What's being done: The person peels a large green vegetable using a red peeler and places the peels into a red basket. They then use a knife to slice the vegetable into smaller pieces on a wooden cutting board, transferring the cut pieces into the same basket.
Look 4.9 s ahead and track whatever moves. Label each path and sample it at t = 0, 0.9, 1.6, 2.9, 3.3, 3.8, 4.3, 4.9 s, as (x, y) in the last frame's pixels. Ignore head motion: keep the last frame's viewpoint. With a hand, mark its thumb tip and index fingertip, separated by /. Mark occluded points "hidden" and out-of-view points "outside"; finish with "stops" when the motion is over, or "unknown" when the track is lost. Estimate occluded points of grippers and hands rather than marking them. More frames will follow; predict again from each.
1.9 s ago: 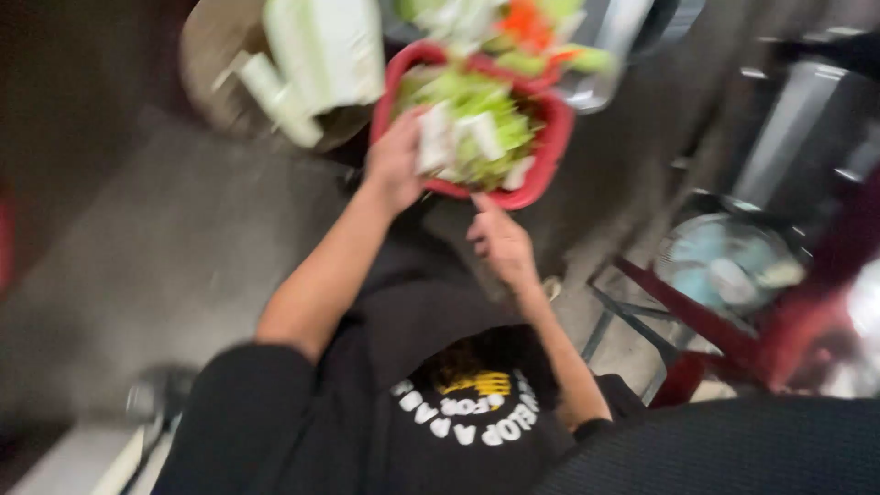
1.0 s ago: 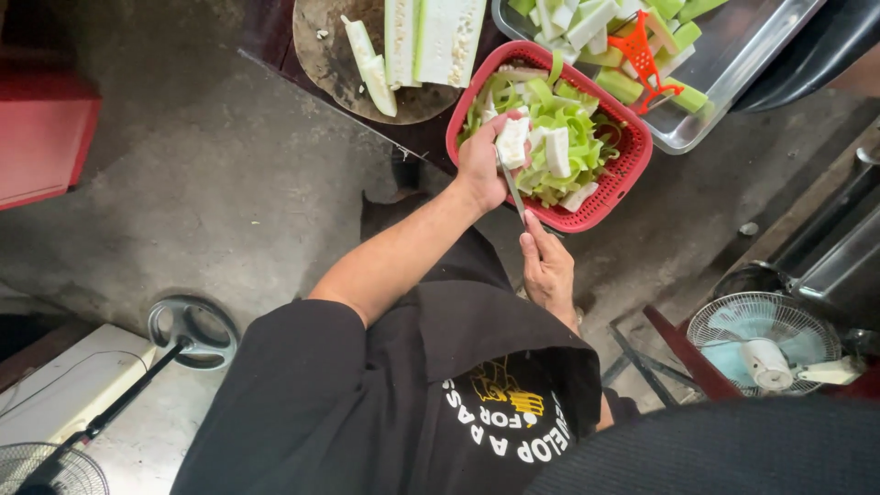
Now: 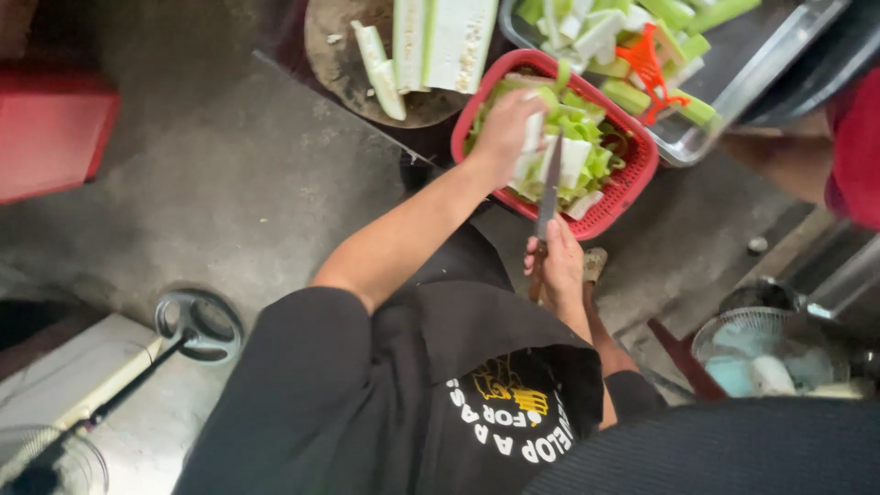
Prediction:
kitchen knife with wooden handle: (547, 209) (528, 194) (531, 220) (532, 186) (537, 208) (517, 196) (524, 198) (516, 200)
short pale gourd wedge: (388, 91) (384, 100) (531, 147) (508, 155) (568, 22) hidden hidden hidden
short pale gourd wedge: (370, 47) (370, 47) (370, 47) (370, 47) (370, 47) (378, 48) (437, 102) (514, 136)
left hand: (542, 100)/(541, 92) (406, 104)/(388, 74) (529, 124)/(542, 118) (510, 148)/(512, 130) (570, 61)/(559, 25) (385, 64)/(373, 51) (436, 104)/(450, 75) (518, 108)/(532, 110)
right hand: (551, 224)/(548, 208) (531, 217)/(533, 199) (537, 250)/(540, 227) (538, 207)/(539, 191) (543, 210)/(530, 205) (523, 224)/(515, 212) (524, 225)/(528, 209) (523, 235)/(527, 214)

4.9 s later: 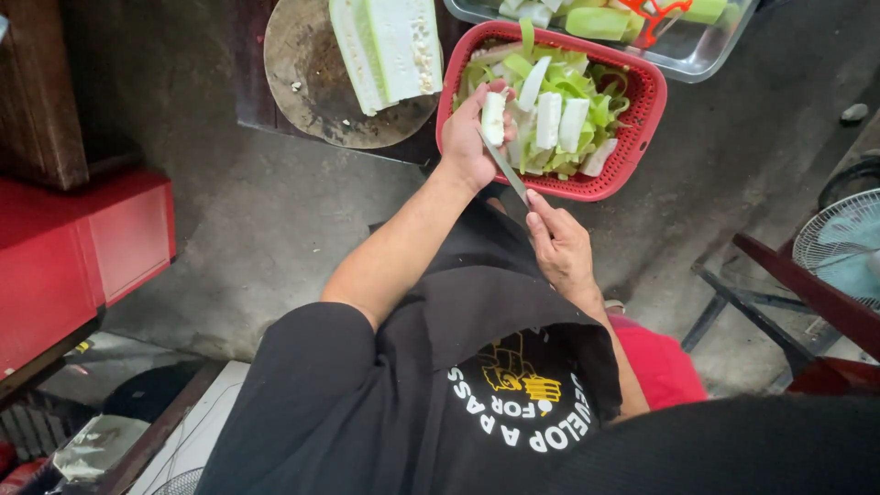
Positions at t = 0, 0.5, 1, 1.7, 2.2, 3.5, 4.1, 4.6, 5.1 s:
kitchen knife with wooden handle: (516, 183) (517, 181) (534, 151) (508, 180) (398, 171) (436, 184) (478, 183) (364, 153) (350, 131)
short pale gourd wedge: (492, 118) (488, 138) (486, 154) hidden hidden hidden hidden hidden hidden
long peeled gourd quarter: (356, 55) (356, 55) (356, 55) (356, 55) (356, 55) (356, 55) (365, 61) (331, 90) (331, 83)
left hand: (487, 88)/(503, 85) (476, 110)/(495, 105) (479, 124)/(490, 119) (335, 79)/(339, 50) (330, 116)/(331, 89) (398, 134)/(400, 114) (344, 4)/outside (277, 91)/(269, 92) (284, 105)/(280, 97)
right hand: (533, 217)/(532, 193) (530, 205)/(529, 183) (544, 171)/(536, 158) (518, 192)/(515, 190) (407, 182)/(403, 178) (444, 195)/(438, 181) (477, 218)/(481, 193) (372, 186)/(378, 164) (366, 164)/(375, 161)

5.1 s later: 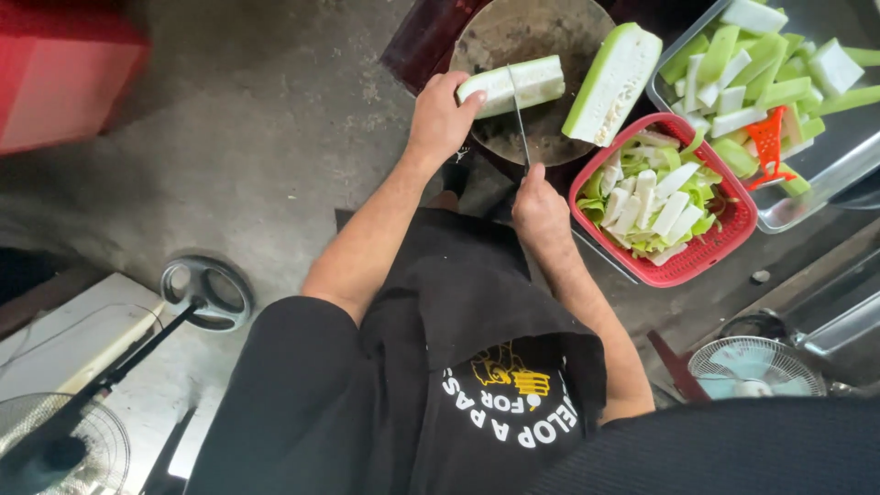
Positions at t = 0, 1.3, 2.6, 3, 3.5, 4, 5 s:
kitchen knife with wooden handle: (524, 144) (511, 145) (625, 273) (626, 271) (620, 249) (640, 240) (680, 248)
short pale gourd wedge: hidden (491, 110) (635, 209) (635, 220) (617, 218) (611, 204) hidden
short pale gourd wedge: hidden (510, 107) (533, 124) (533, 124) (533, 124) (533, 124) (547, 163)
left hand: (480, 91)/(471, 78) (494, 113)/(487, 119) (636, 188)/(655, 190) (637, 200)/(653, 202) (617, 195)/(631, 198) (625, 194)/(632, 178) (553, 164)/(551, 138)
right hand: (524, 181)/(530, 181) (521, 196)/(522, 183) (631, 308)/(631, 287) (633, 301)/(633, 279) (622, 278)/(629, 255) (648, 254)/(630, 239) (669, 277)/(676, 256)

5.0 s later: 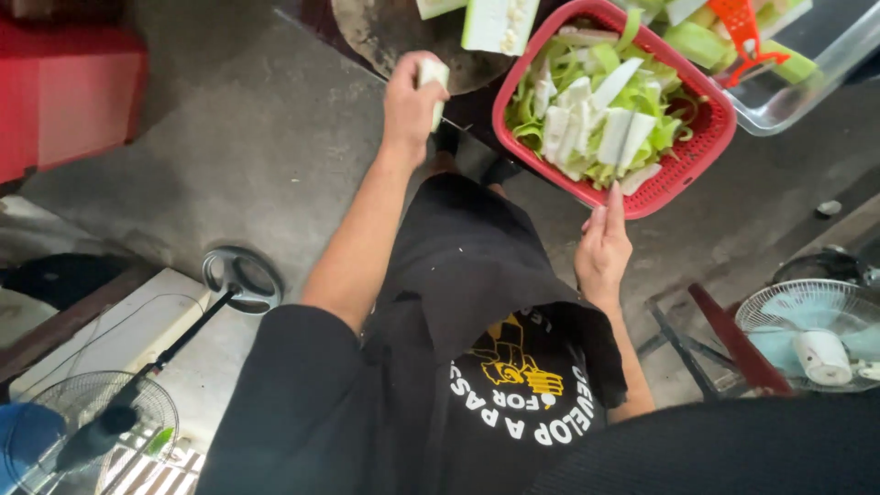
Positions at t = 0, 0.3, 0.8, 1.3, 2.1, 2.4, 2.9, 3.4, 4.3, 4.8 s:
kitchen knife with wooden handle: (617, 172) (632, 201) (569, 194) (566, 185) (586, 170) (603, 165) (620, 183) (507, 116) (442, 55) (445, 104)
short pale gourd wedge: (433, 91) (532, 125) (570, 125) (568, 130) (573, 140) (575, 151) hidden hidden hidden hidden
thick pale gourd chunk: (439, 7) (439, 7) (439, 7) (439, 7) (439, 7) (439, 7) (439, 7) outside (427, 20) (421, 20)
left hand: (443, 91)/(438, 62) (532, 95)/(552, 92) (570, 91)/(587, 95) (564, 96)/(582, 99) (566, 116)/(581, 110) (571, 124)/(586, 119) (563, 11)/(562, 15) (439, 7)/outside (418, 13)/(412, 20) (420, 27)/(401, 13)
right hand: (605, 207)/(618, 183) (627, 215)/(638, 191) (580, 237)/(580, 211) (583, 227)/(580, 202) (579, 200)/(591, 173) (601, 194)/(605, 169) (624, 206)/(625, 184) (518, 154)/(508, 131) (439, 99)/(451, 106) (445, 143)/(455, 148)

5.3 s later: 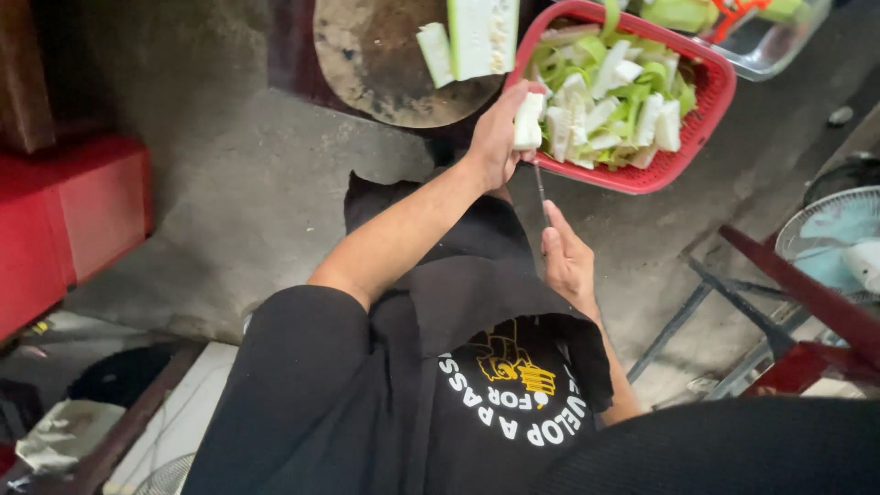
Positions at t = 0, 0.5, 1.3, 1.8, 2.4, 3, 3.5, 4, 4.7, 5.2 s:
kitchen knife with wooden handle: (542, 195) (556, 197) (595, 160) (572, 178) (532, 173) (581, 200) (565, 192) (562, 175) (591, 163) (638, 167)
thick pale gourd chunk: (528, 121) (568, 127) (566, 125) hidden hidden hidden hidden hidden hidden hidden
short pale gourd wedge: (436, 54) (436, 54) (436, 54) (438, 55) (440, 56) (561, 124) (558, 114) (543, 120) (529, 139) (578, 97)
left hand: (527, 89)/(542, 95) (551, 92)/(571, 98) (563, 89)/(576, 88) (499, 4)/outside (444, 68)/(426, 39) (571, 126)/(586, 100) (565, 84)/(586, 77) (545, 91)/(568, 91) (552, 107)/(553, 101) (576, 124)/(593, 84)
right hand: (550, 229)/(550, 206) (566, 228)/(565, 206) (597, 187)/(580, 191) (578, 196)/(559, 184) (540, 191)/(526, 178) (580, 222)/(580, 199) (575, 224)/(574, 202) (571, 208)/(576, 186) (605, 173)/(589, 163) (643, 182)/(630, 171)

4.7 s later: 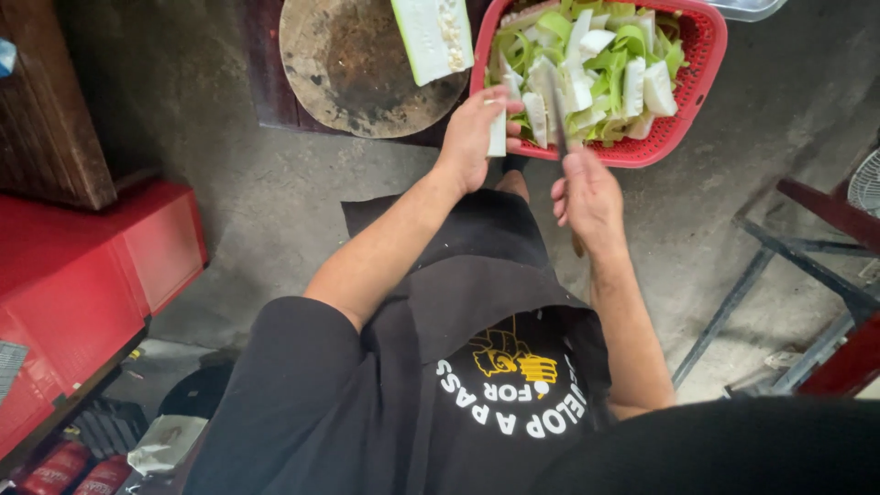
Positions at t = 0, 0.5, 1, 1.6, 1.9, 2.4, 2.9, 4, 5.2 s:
kitchen knife with wooden handle: (561, 144) (616, 139) (648, 123) (696, 122) (689, 93) (503, 82) (361, 53) (404, 129) (400, 139)
large peeled gourd half: (435, 37) (435, 37) (435, 37) (435, 37) (435, 37) (433, 3) (365, 38) (368, 91) (357, 101)
short pale gourd wedge: (496, 129) (544, 76) hidden hidden hidden hidden hidden hidden hidden
left hand: (508, 94)/(513, 86) (546, 105)/(554, 60) (590, 38)/outside (563, 32)/(568, 3) unknown
right hand: (574, 153)/(560, 144) (622, 155)/(611, 144) (648, 146)/(645, 132) (677, 122)/(696, 104) (672, 128)/(678, 106) (506, 123)/(505, 105) (369, 78)/(380, 71) (422, 169)/(437, 172) (422, 174)/(436, 173)

